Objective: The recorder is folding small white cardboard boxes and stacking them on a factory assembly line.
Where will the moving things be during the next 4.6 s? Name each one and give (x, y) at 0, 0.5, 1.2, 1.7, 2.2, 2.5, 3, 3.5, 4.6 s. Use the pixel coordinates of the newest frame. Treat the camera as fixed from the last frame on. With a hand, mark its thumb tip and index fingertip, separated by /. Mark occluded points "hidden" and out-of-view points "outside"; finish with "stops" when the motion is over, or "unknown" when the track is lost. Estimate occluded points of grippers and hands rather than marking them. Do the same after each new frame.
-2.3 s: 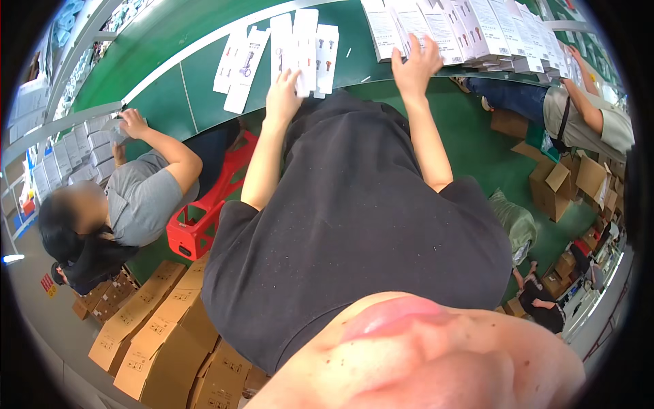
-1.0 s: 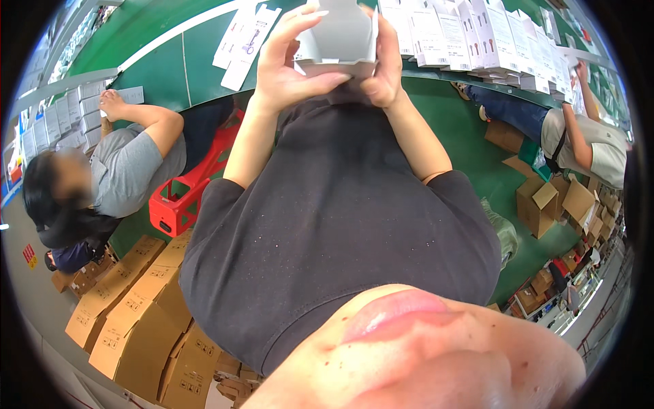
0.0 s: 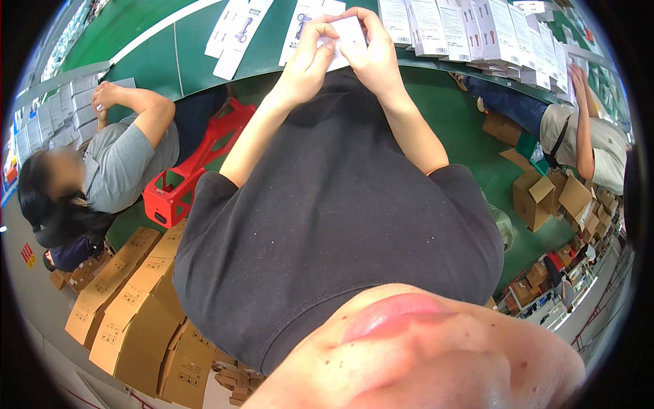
white printed folding carton: (343, 41) (343, 44) (408, 21) (399, 7) stops
white printed folding carton: (301, 31) (301, 31) (314, 35) (315, 30) (281, 57) (319, 31) (321, 24) (311, 22) (458, 35)
left hand: (330, 49)/(338, 37) (347, 77)/(332, 26) (290, 70)/(303, 49) (282, 77)/(278, 45) (252, 71)/(244, 5) (300, 72)/(284, 3) (297, 34)/(301, 3) (305, 34)/(308, 13) (241, 52)/(228, 44)
right hand: (343, 45)/(341, 19) (347, 47)/(351, 19) (389, 32)/(397, 16) (308, 59)/(307, 3) (288, 83)/(287, 18) (303, 31)/(295, 0) (316, 25)/outside (323, 24)/outside (446, 65)/(459, 44)

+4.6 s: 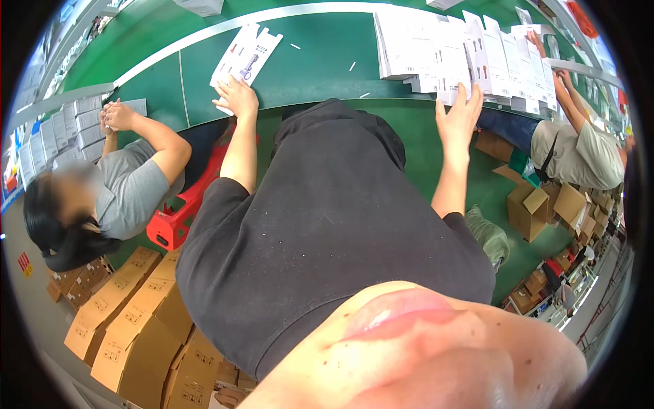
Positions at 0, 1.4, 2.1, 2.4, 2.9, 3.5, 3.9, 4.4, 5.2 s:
white printed folding carton: (244, 63) (257, 102) (333, 88) (331, 85) (316, 94) (318, 63) (331, 58) (340, 63) (430, 53)
left hand: (243, 82)/(229, 74) (295, 109)/(291, 88) (302, 92)/(311, 72) (318, 95)/(316, 77) (304, 113)/(290, 60) (315, 61)/(305, 27) (324, 66)/(330, 36) (335, 88)/(328, 41) (245, 87)/(242, 90)
right hand: (440, 97)/(453, 77) (357, 100)/(356, 77) (308, 105)/(360, 43) (308, 108)/(345, 49) (320, 121)/(323, 54) (332, 62)/(322, 27) (335, 62)/(329, 32) (340, 73)/(344, 36) (369, 92)/(369, 91)

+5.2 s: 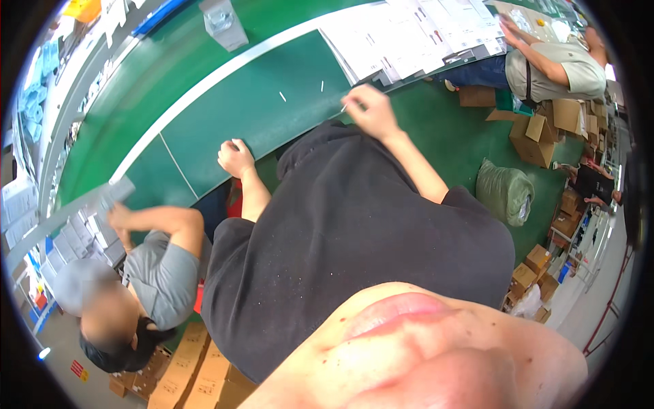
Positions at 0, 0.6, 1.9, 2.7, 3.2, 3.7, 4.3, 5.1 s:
small white filled box: (225, 27) (225, 27) (193, 45) (263, 68) (253, 83) (247, 88) (262, 71) (124, 103)
small white filled box: hidden outside outside outside outside outside outside (228, 14)
left hand: (235, 142)/(233, 146) (233, 143)/(232, 146) (189, 59)/(174, 64) (276, 83)/(261, 70) (276, 88)/(246, 74) (277, 91)/(245, 76) (268, 87)/(242, 80) (210, 30)/(195, 33)
right hand: (349, 104)/(349, 102) (301, 105)/(309, 108) (262, 88)/(262, 84) (270, 63)/(266, 63) (268, 90)/(254, 79) (262, 97)/(251, 80) (263, 101)/(255, 74) (321, 103)/(317, 97)

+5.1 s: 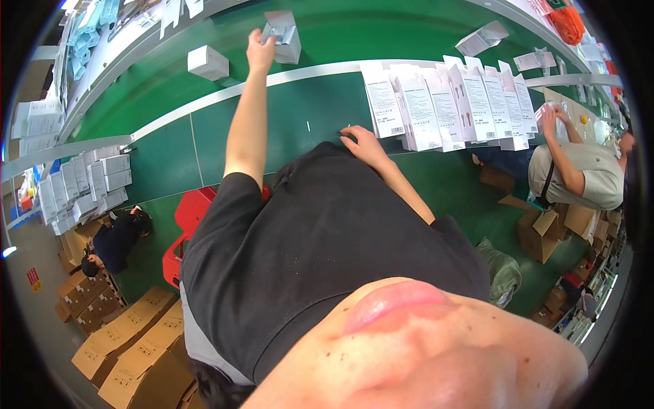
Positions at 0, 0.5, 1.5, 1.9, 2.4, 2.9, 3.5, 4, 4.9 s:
small white filled box: (283, 40) (313, 90) (322, 92) (328, 97) (318, 96) (326, 99) (317, 105) (305, 106) (295, 79)
left hand: (272, 36)/(258, 32) (301, 99)/(298, 92) (313, 103)/(310, 93) (320, 106)/(317, 92) (307, 102)/(303, 91) (305, 108)/(299, 94) (311, 112)/(307, 99) (316, 116)/(300, 88) (299, 92)/(276, 72)
right hand: (346, 143)/(345, 135) (310, 107)/(321, 71) (322, 101)/(330, 88) (341, 93)/(335, 82) (327, 101)/(327, 86) (319, 101)/(322, 90) (304, 110)/(300, 92) (309, 109)/(305, 95) (311, 91)/(324, 65)

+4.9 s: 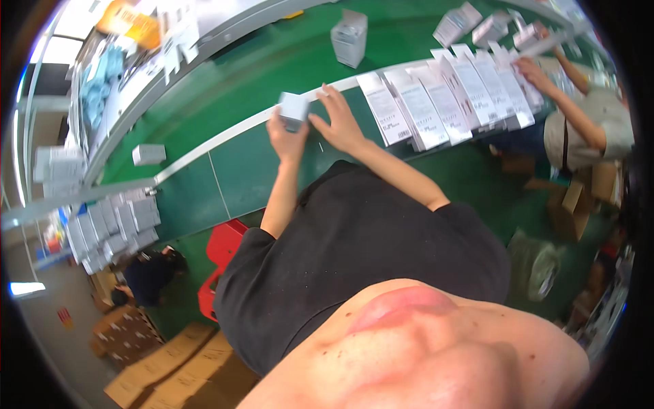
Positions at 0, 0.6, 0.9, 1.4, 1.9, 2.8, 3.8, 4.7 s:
small white filled box: (293, 110) (224, 92) (160, 189) stops
small white filled box: (349, 40) (334, 50) (301, 108) (306, 143) (291, 155) (290, 134) (189, 159) (189, 159)
small white filled box: (457, 24) (457, 24) (457, 24) (457, 24) (457, 24) (457, 24) (348, 41) (279, 169)
left hand: (304, 123)/(278, 108) (241, 93)/(213, 97) (309, 105)/(291, 91) (324, 127)/(310, 116) (333, 132)/(301, 113) (325, 132)/(308, 122) (261, 111)/(243, 114) (315, 133)/(304, 121)
right hand: (313, 119)/(319, 92) (335, 46)/(342, 47) (321, 103)/(320, 95) (327, 115)/(322, 101) (313, 127)/(307, 113) (307, 142)/(301, 119) (366, 44)/(365, 39) (313, 124)/(306, 117)

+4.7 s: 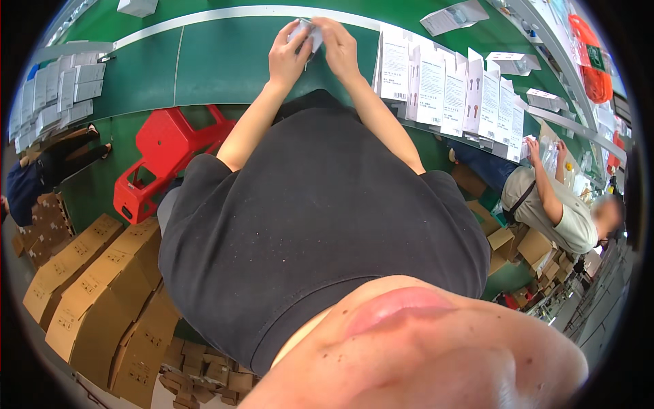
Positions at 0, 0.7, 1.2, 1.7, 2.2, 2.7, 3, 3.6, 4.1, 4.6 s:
small white filled box: (308, 37) (296, 34) (291, 34) (315, 35) (314, 37) (312, 35) (316, 34) (311, 33) (305, 26) outside
left hand: (310, 45)/(306, 29) (303, 50)/(284, 22) (300, 51)/(283, 23) (305, 48)/(285, 21) (306, 48)/(290, 25) (303, 53)/(287, 27) (305, 53)/(290, 25) (305, 51)/(287, 23) (300, 42)/(273, 16) outside
right hand: (318, 34)/(313, 24) (289, 50)/(291, 27) (284, 54)/(289, 26) (299, 44)/(299, 36) (294, 49)/(299, 39) (292, 47)/(293, 34) (293, 47)/(293, 32) (298, 54)/(295, 40) (326, 34)/(337, 17) (341, 35)/(345, 27)

